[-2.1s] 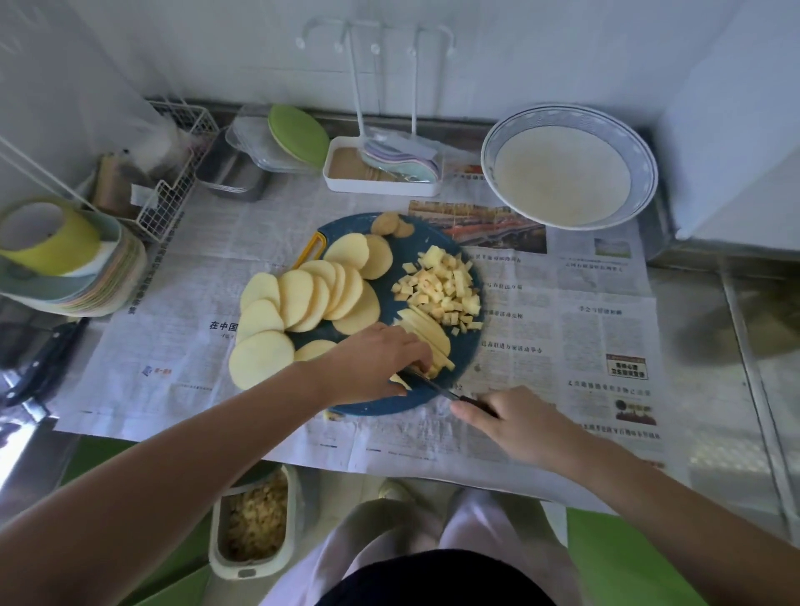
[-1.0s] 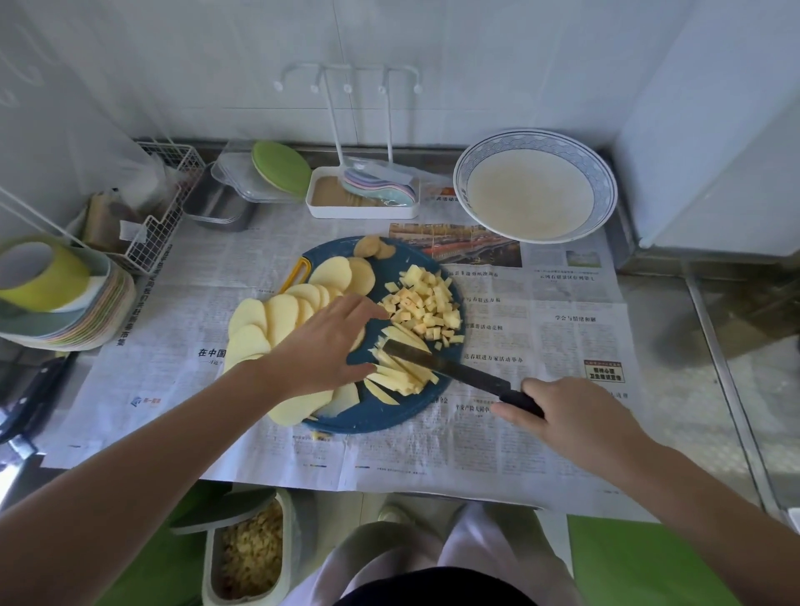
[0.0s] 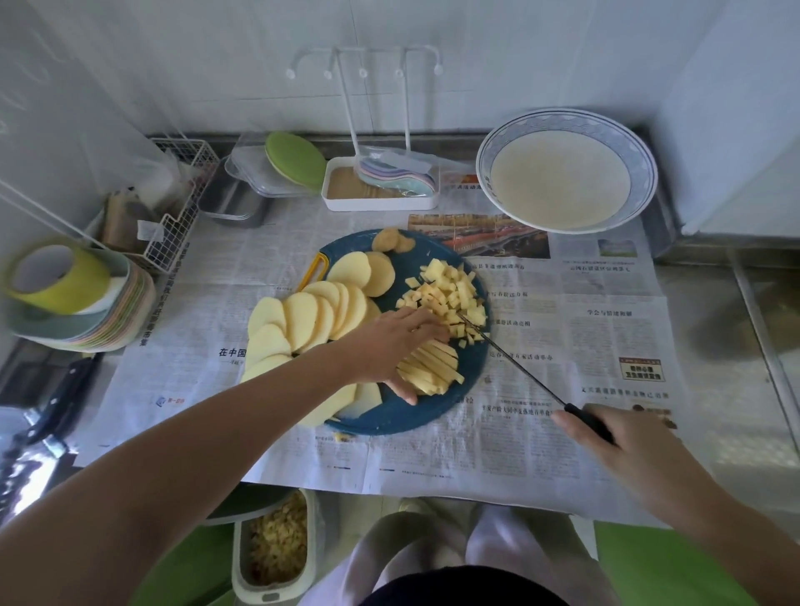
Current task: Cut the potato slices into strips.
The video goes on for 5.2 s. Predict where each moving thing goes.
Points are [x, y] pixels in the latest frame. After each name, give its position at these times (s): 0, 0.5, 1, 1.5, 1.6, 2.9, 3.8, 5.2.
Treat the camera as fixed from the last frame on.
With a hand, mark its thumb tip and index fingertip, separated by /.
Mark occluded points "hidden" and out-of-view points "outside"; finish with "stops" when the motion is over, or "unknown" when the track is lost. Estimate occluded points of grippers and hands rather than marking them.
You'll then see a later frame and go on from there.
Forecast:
black kitchen knife: [540, 384] [528, 408] [514, 407] [479, 394] [475, 384] [473, 400] [457, 376] [457, 396]
left hand: [421, 401]/[447, 330] [439, 397]/[434, 327] [449, 398]/[417, 343] [449, 394]/[403, 346] [459, 385]/[404, 344] [439, 377]/[404, 347] [435, 377]/[403, 352] [424, 373]/[395, 352]
right hand: [555, 424]/[600, 455] [545, 442]/[587, 478] [526, 432]/[553, 474] [485, 413]/[517, 455] [488, 405]/[524, 447] [501, 437]/[523, 477] [471, 397]/[507, 443] [471, 413]/[504, 461]

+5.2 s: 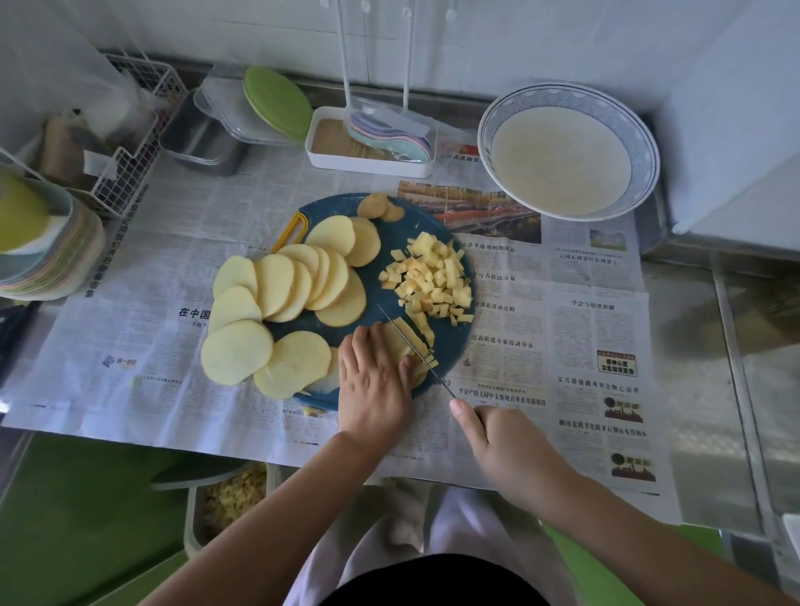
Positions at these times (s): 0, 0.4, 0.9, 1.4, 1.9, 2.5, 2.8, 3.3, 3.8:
black kitchen knife: [438, 379] [445, 366] [429, 377] [420, 382] [434, 368] stops
left hand: [404, 352]/[374, 327] [404, 351]/[372, 329] [398, 363]/[356, 333] [394, 363]/[360, 338] [395, 361]/[362, 333] [406, 365]/[358, 334] [415, 370]/[362, 332] [416, 366]/[361, 330] [415, 362]/[360, 329]
right hand: [450, 398]/[480, 447] [455, 364]/[474, 418] [456, 408]/[485, 454] [439, 422]/[461, 456] [444, 374]/[463, 432] [445, 370]/[465, 423] [440, 371]/[463, 424] [435, 375]/[459, 425] [448, 368]/[478, 418]

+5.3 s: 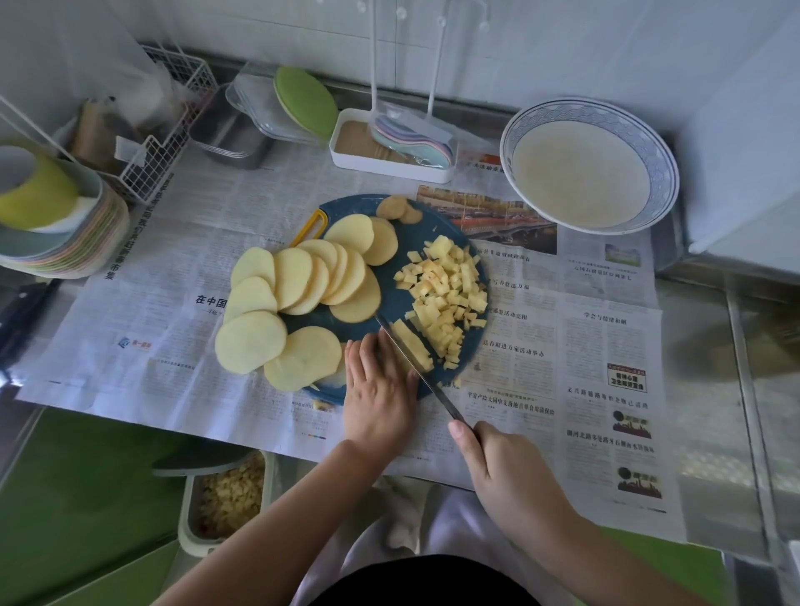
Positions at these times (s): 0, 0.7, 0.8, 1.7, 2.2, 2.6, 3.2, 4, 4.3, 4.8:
black kitchen knife: [432, 387] [442, 377] [440, 377] [434, 377] [425, 395] [420, 391] [429, 380] [437, 379] [438, 374] [438, 372]
left hand: [408, 368]/[378, 342] [408, 364]/[377, 337] [408, 364]/[378, 337] [407, 362]/[371, 327] [397, 369]/[377, 353] [391, 369]/[381, 350] [408, 368]/[382, 352] [421, 368]/[376, 333] [419, 358]/[368, 317] [404, 384]/[359, 346]
right hand: [459, 432]/[476, 463] [458, 394]/[497, 445] [457, 394]/[495, 447] [451, 399]/[475, 453] [443, 428]/[463, 467] [430, 424]/[449, 449] [443, 396]/[472, 446] [451, 397]/[473, 452] [449, 391]/[468, 451] [448, 380]/[474, 437]

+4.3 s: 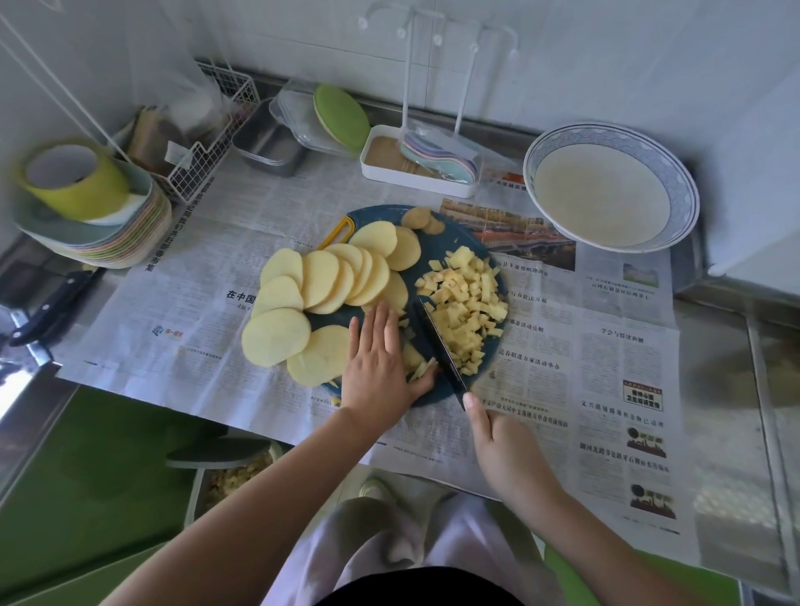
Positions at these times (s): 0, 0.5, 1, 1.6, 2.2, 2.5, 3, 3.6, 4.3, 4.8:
black kitchen knife: [455, 377] [456, 374] [451, 393] [449, 395] [450, 387] [438, 394] [434, 395] [438, 382] [470, 372] [460, 394]
left hand: [436, 362]/[388, 320] [420, 387]/[378, 348] [414, 381]/[390, 356] [410, 378]/[393, 367] [410, 382]/[393, 367] [404, 382]/[389, 375] [401, 375]/[391, 377] [400, 375]/[387, 380] [404, 320]/[399, 306] [383, 316]/[369, 314]
right hand: [465, 394]/[481, 454] [465, 383]/[488, 441] [473, 410]/[503, 462] [469, 408]/[504, 458] [464, 391]/[488, 446] [457, 408]/[482, 458] [451, 408]/[477, 458] [455, 388]/[477, 442] [482, 382]/[495, 442] [478, 401]/[495, 466]

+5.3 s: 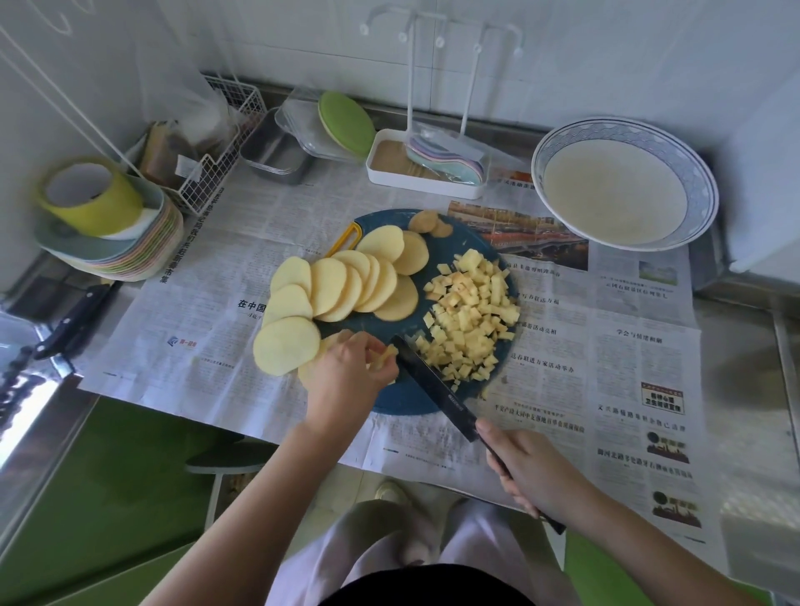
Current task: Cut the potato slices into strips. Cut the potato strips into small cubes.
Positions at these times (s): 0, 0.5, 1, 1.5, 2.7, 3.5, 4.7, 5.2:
black kitchen knife: [460, 416] [484, 378] [473, 406] [458, 403] [605, 363] [605, 378] [595, 340] [554, 349]
left hand: [391, 353]/[378, 352] [415, 357]/[402, 356] [411, 361]/[403, 366] [414, 382]/[402, 388] [506, 381]/[501, 366] [484, 406]/[489, 395] [422, 344]/[464, 283] [422, 282]/[414, 294]
right hand: [478, 419]/[506, 477] [501, 380]/[529, 434] [492, 409]/[526, 465] [477, 414]/[512, 466] [622, 365]/[650, 431] [622, 381]/[646, 443] [605, 367]/[639, 357] [583, 369]/[614, 413]

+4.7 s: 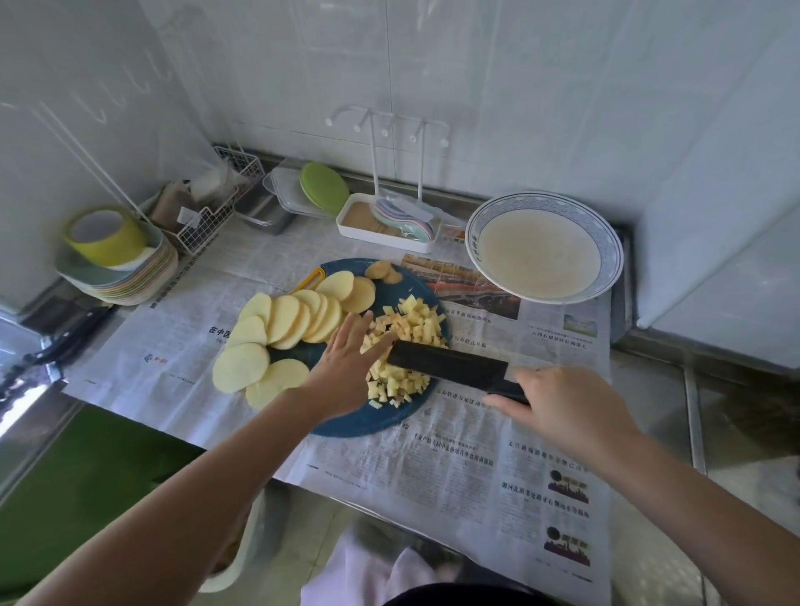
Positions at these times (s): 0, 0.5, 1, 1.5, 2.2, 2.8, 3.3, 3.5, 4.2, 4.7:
black kitchen knife: [481, 374] [446, 379] [386, 430] [409, 402] [426, 365] [401, 353] [376, 359] [374, 358] stops
round potato slice: [276, 382] [276, 382] [276, 382] [276, 382] [276, 382] [300, 376] [299, 387] [305, 382] [246, 374] [244, 370]
round potato slice: [240, 367] [240, 367] [240, 367] [240, 367] [240, 367] [240, 367] [240, 367] [240, 367] [259, 363] [253, 345]
left hand: [353, 373]/[393, 322] [351, 318]/[348, 329] [274, 400]/[252, 374] [288, 426]/[276, 417] [347, 364]/[350, 360] [311, 375]/[315, 338] [294, 402]/[303, 347] [308, 400]/[309, 343] [253, 391]/[248, 341] [266, 346]/[250, 298]
right hand: [482, 396]/[521, 392] [463, 397]/[494, 441] [397, 427]/[421, 474] [421, 398]/[433, 447] [432, 371]/[441, 426] [408, 359]/[420, 413] [383, 368]/[400, 416] [381, 368]/[397, 415] stops

